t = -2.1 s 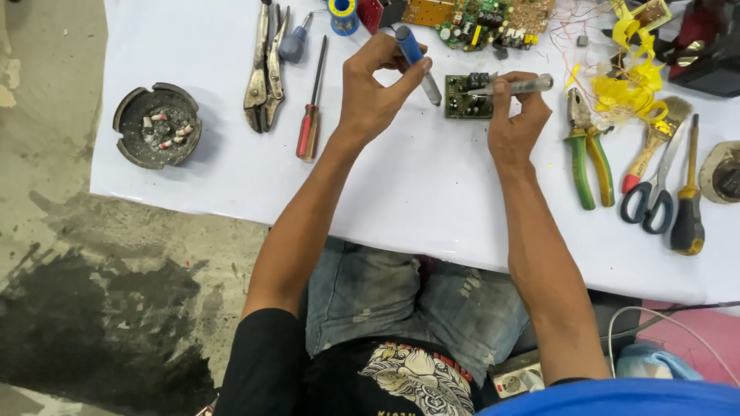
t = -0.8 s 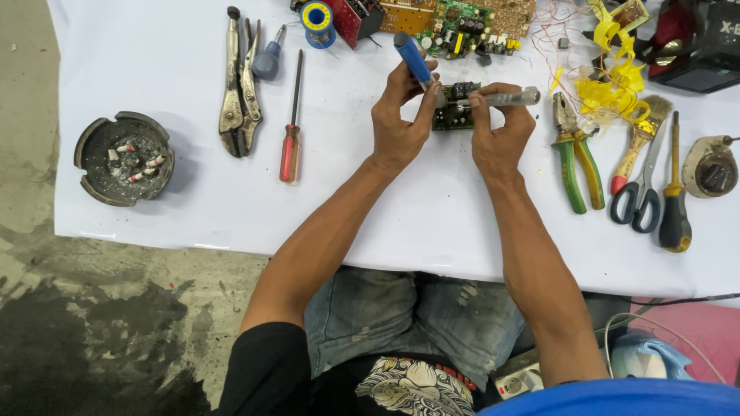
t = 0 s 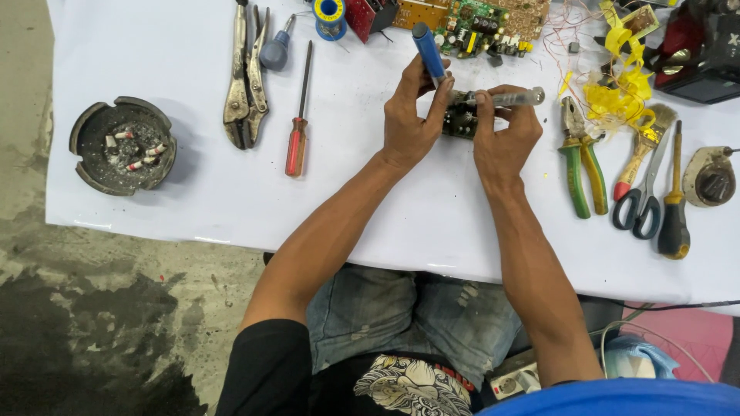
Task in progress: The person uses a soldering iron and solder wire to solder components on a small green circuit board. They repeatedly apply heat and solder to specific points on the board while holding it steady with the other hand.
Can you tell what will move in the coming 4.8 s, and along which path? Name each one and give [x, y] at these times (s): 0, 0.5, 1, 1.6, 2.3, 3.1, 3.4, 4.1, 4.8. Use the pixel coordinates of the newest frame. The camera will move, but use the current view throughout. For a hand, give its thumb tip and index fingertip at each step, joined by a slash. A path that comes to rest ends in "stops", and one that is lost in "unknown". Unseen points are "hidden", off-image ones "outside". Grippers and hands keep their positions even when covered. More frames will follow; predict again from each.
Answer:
blue-handled pen-like soldering tool: [434, 60] [443, 64] [444, 78] [440, 74] [441, 78] [433, 78] [436, 82] [439, 86] [440, 89]
silver pen-like tool: [509, 98] [511, 93] [524, 90] [536, 98] [512, 91] [540, 104] [510, 108] stops
left hand: [451, 85]/[430, 50] [458, 89]/[440, 56] [459, 96]/[446, 70] [459, 95]/[440, 67] [460, 93]/[444, 71] [452, 94]/[435, 68] [456, 97]/[439, 70] [457, 101]/[443, 77] [459, 104]/[447, 79]
right hand: [483, 92]/[490, 95] [485, 88]/[490, 89] [497, 82]/[504, 79] [510, 86]/[511, 92] [488, 85]/[494, 84] [513, 97]/[514, 97] [482, 102]/[490, 104] stops

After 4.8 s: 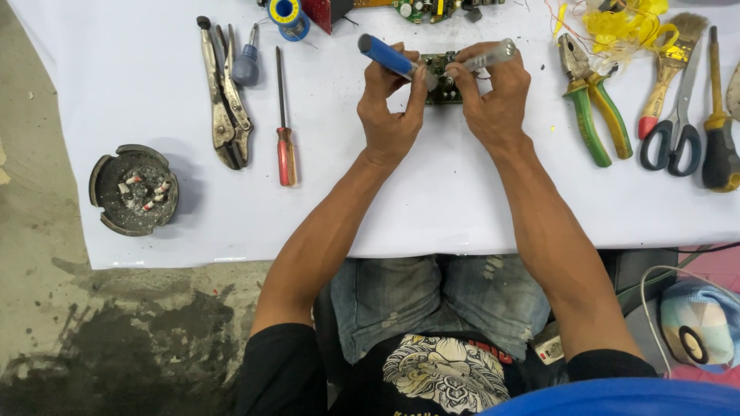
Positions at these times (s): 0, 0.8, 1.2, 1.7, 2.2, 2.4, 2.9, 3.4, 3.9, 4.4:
blue-handled pen-like soldering tool: [397, 61] [399, 64] [393, 66] [394, 59] [388, 53] [387, 50] [391, 50] [389, 53] [392, 56] [399, 51]
silver pen-like tool: [484, 59] [486, 61] [479, 60] [485, 60] [484, 59] [482, 62] [480, 63] [489, 63] [521, 49] [498, 50]
left hand: [421, 73]/[400, 49] [423, 75]/[400, 52] [420, 73]/[394, 53] [420, 70]/[395, 48] [414, 65]/[388, 42] [414, 63]/[388, 39] [418, 63]/[391, 37] [417, 66]/[389, 40] [419, 69]/[392, 45] [425, 70]/[397, 37]
right hand: [452, 60]/[458, 66] [452, 59]/[459, 56] [446, 62]/[453, 62] [455, 57]/[463, 56] [453, 60]/[458, 62] [452, 62]/[458, 67] [450, 65]/[458, 68] [454, 63]/[461, 61] [482, 47]/[487, 50] [463, 52]/[474, 56]

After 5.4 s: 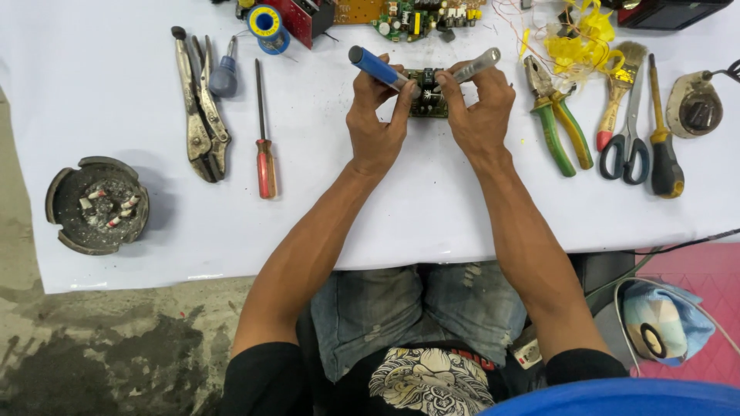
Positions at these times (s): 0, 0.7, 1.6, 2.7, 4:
blue-handled pen-like soldering tool: [383, 72] [384, 71] [366, 66] [370, 61] [373, 62]
silver pen-like tool: [472, 68] [474, 65] [454, 77] stops
left hand: [410, 87]/[382, 59] [410, 88]/[384, 59] [396, 80]/[367, 55] [400, 78]/[368, 50] [401, 78]/[373, 50]
right hand: [441, 72]/[446, 77] [445, 68]/[454, 76] [426, 78]/[433, 77] stops

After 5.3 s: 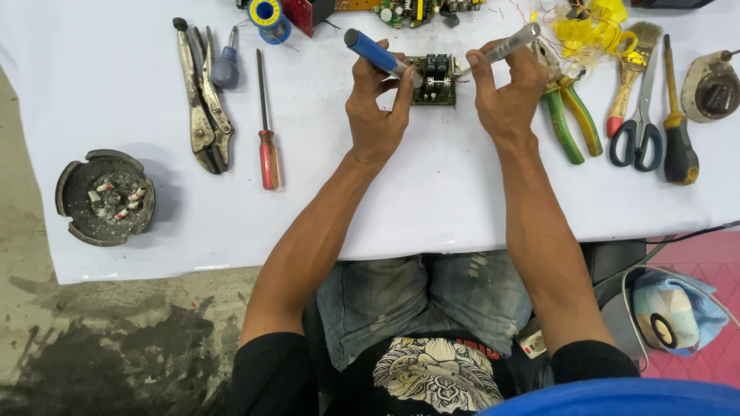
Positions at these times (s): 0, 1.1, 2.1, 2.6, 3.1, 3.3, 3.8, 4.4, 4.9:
silver pen-like tool: [504, 49] [507, 47] [490, 53] [498, 56] [472, 69] [478, 70] [473, 71] [463, 67] [454, 67]
right hand: [472, 50]/[479, 54] [470, 53]/[474, 59] [453, 59]/[463, 61] [456, 62]/[465, 63] [435, 74]/[443, 77] [440, 73]/[447, 74] [435, 70]/[446, 67] [430, 64]/[436, 61] [423, 65]/[427, 65]

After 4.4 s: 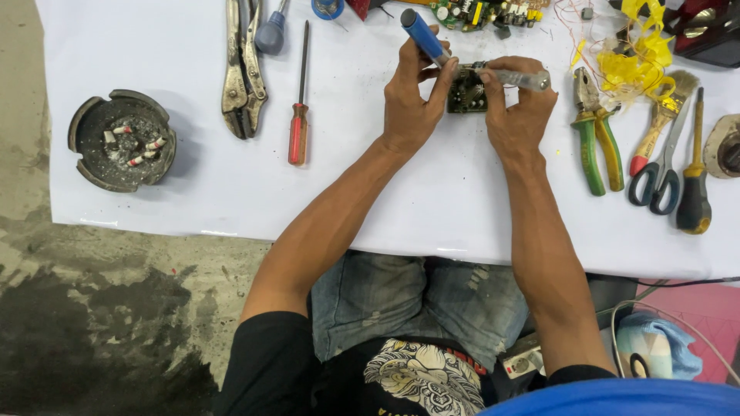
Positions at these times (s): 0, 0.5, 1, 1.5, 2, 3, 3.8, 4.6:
blue-handled pen-like soldering tool: [429, 40] [428, 43] [428, 44] [428, 43] [429, 44] [427, 42] [431, 48] [443, 52]
silver pen-like tool: [516, 77] [506, 76] [517, 77] [516, 78] [511, 79] [523, 80] [522, 80] [561, 72]
left hand: [455, 65]/[432, 29] [454, 65]/[433, 31] [455, 68]/[431, 32] [455, 67]/[432, 32] [456, 65]/[433, 32] [454, 64]/[432, 29] [459, 70]/[437, 36] [466, 77]/[452, 41]
right hand: [483, 68]/[489, 66] [476, 68]/[480, 68] [487, 64]/[492, 63] [482, 71]/[486, 72] [479, 71]/[483, 68] [489, 79]/[494, 79] [489, 77]/[494, 81] [524, 68]/[526, 78]

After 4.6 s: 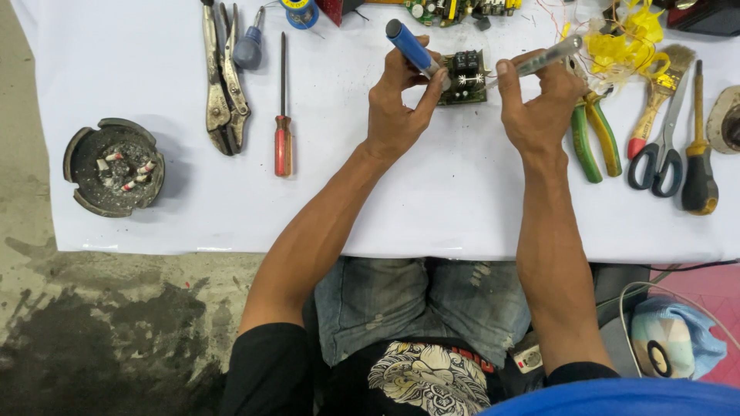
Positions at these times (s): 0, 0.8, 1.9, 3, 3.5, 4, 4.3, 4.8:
silver pen-like tool: [541, 60] [552, 55] [540, 62] [545, 55] [521, 72] [503, 78] stops
left hand: [443, 75]/[423, 41] [444, 76]/[423, 41] [443, 73]/[421, 40] [445, 73]/[423, 38] [445, 74]/[420, 38] [441, 68]/[417, 34] [436, 63]/[410, 30] [442, 65]/[418, 32]
right hand: [502, 60]/[507, 69] [516, 54]/[520, 59] [499, 60]/[505, 72] [508, 55]/[506, 64] [479, 73]/[490, 73] [466, 75]/[470, 79] [465, 77]/[473, 79] [468, 77]/[473, 74]

